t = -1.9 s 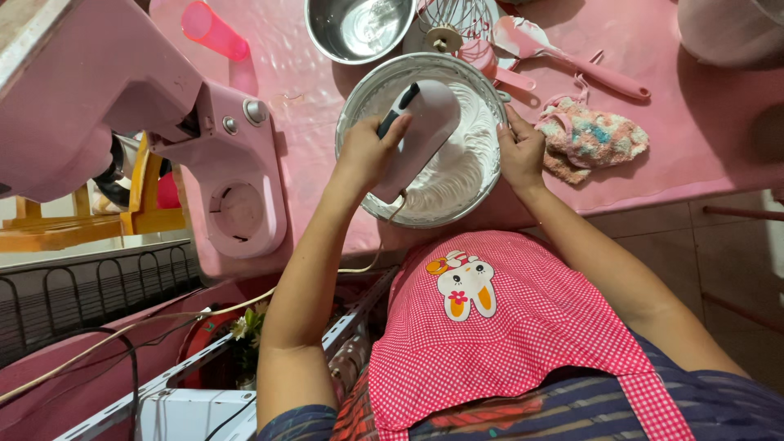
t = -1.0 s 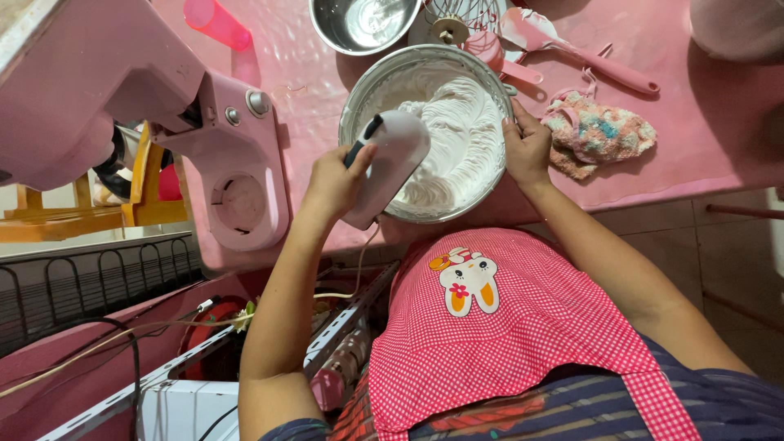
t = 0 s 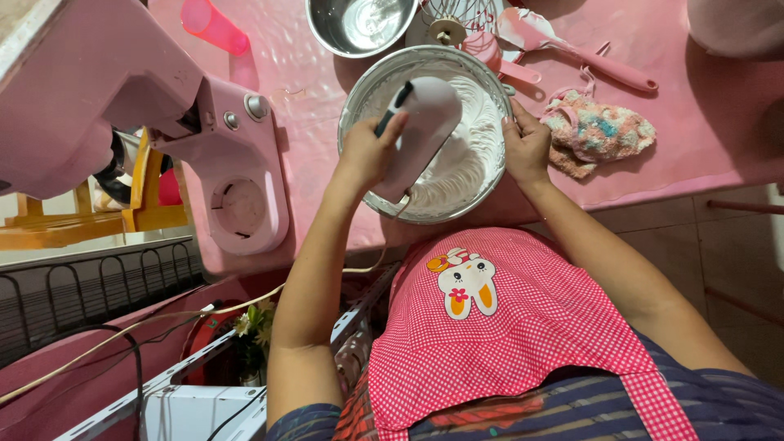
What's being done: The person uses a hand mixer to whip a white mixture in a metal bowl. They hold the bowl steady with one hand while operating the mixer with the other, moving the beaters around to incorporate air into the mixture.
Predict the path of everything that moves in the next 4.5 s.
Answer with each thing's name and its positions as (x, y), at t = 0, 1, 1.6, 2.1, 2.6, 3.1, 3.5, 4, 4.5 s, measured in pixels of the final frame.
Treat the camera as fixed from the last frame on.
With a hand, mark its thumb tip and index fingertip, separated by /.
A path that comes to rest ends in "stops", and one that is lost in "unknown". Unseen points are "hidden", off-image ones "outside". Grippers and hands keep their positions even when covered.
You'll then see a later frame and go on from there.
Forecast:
white electric hand mixer: (415, 135) (376, 159) (405, 149) (410, 153) (426, 142) (423, 137) (420, 136) (405, 144) (391, 139)
left hand: (407, 116)/(394, 142) (369, 141)/(353, 166) (396, 126)/(381, 153) (400, 130)/(386, 155) (421, 126)/(399, 150) (419, 118)/(400, 142) (416, 117)/(398, 142) (396, 126)/(381, 147) (382, 121)/(368, 145)

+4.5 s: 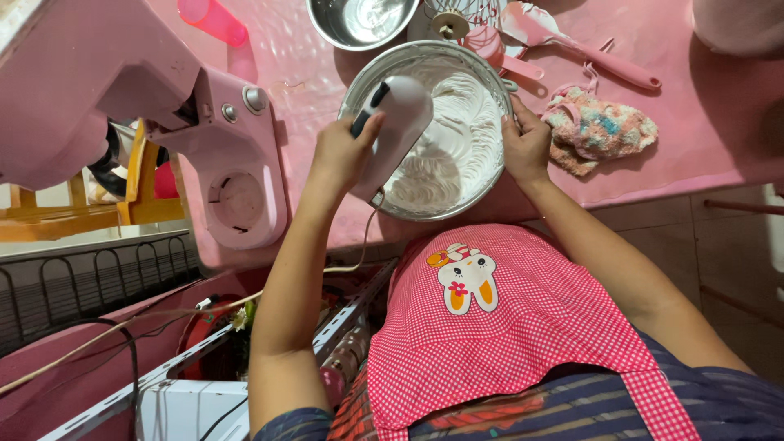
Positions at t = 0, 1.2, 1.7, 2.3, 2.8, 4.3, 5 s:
white electric hand mixer: (391, 135) (391, 170) (353, 137) (389, 114) (406, 156) (367, 169) (433, 175)
left hand: (382, 116)/(368, 141) (390, 152)/(371, 174) (341, 119)/(326, 143) (373, 90)/(363, 118) (395, 130)/(382, 155) (372, 150)/(345, 175) (432, 174)/(418, 187)

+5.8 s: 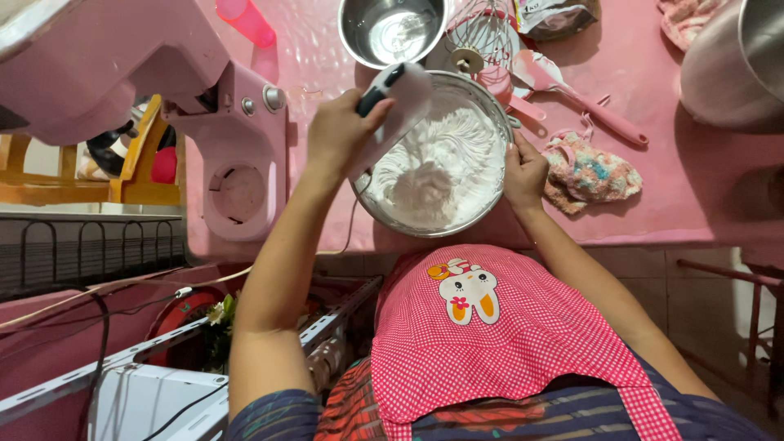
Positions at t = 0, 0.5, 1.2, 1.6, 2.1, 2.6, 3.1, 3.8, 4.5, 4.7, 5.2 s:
white electric hand mixer: (388, 118) (352, 183) (404, 147) (428, 130) (426, 186) (385, 184) (419, 149) (421, 148) (422, 150) (417, 151) (420, 160)
left hand: (396, 104)/(367, 117) (343, 169)/(331, 184) (404, 130)/(387, 147) (426, 107)/(416, 134) (427, 172)/(411, 192) (388, 172)/(373, 190) (414, 133)/(407, 160) (411, 127)/(405, 152) (415, 136)/(403, 159) (406, 133)/(398, 161) (405, 128)/(402, 169)

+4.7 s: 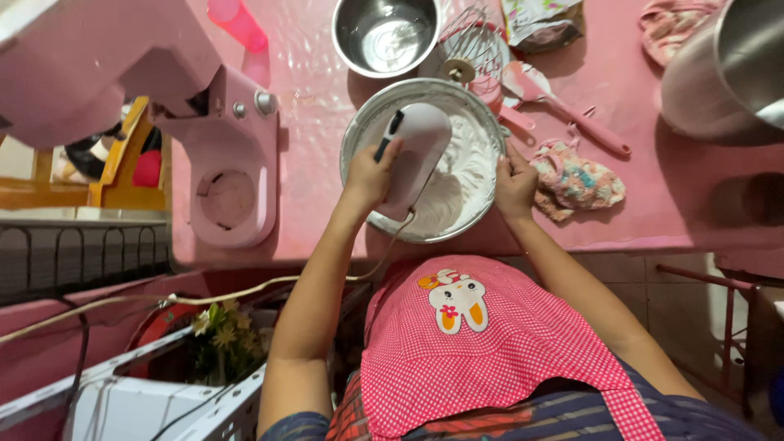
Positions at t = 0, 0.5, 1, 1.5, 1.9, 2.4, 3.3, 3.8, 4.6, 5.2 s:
white electric hand mixer: (410, 158) (414, 166) (417, 179) (399, 194) (385, 198) (387, 195) (420, 170) (416, 160) (416, 153) (405, 142)
left hand: (400, 140)/(391, 167) (400, 134)/(396, 176) (411, 149)/(398, 186) (393, 165)/(378, 200) (386, 173)/(365, 202) (373, 167)/(367, 202) (402, 143)/(401, 178) (395, 133)/(399, 166) (396, 126)/(400, 158) (388, 125)/(388, 153)

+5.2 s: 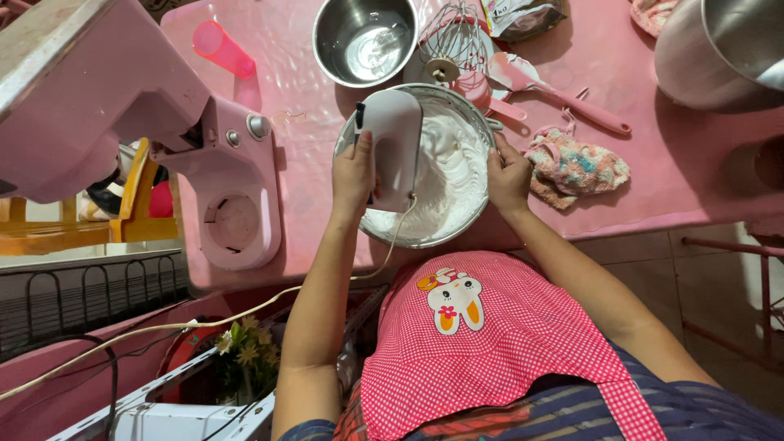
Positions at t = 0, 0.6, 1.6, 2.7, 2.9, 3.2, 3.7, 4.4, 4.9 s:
white electric hand mixer: (390, 147) (394, 138) (432, 175) (341, 185) (356, 187) (390, 180) (392, 163) (391, 180) (390, 174)
left hand: (369, 132)/(374, 160) (372, 122)/(378, 151) (420, 162)/(412, 191) (320, 169)/(326, 194) (337, 168)/(340, 195) (386, 168)/(376, 197) (384, 147)/(377, 182) (384, 160)/(377, 193) (383, 151)/(378, 183)

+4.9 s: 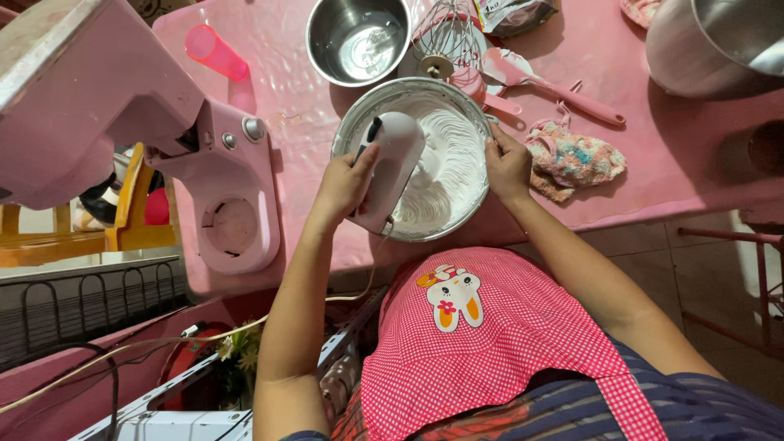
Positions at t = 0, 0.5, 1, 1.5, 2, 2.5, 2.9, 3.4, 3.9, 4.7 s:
white electric hand mixer: (386, 170) (394, 169) (403, 181) (409, 152) (386, 169) (417, 191) (429, 158) (396, 144) (383, 205) (435, 143)
left hand: (379, 148)/(375, 180) (389, 148)/(381, 182) (396, 164)/(388, 190) (413, 140)/(395, 162) (398, 160)/(377, 181) (424, 191)/(407, 212) (441, 152)/(423, 174) (411, 147)/(385, 165) (391, 201)/(375, 224) (438, 136)/(428, 163)

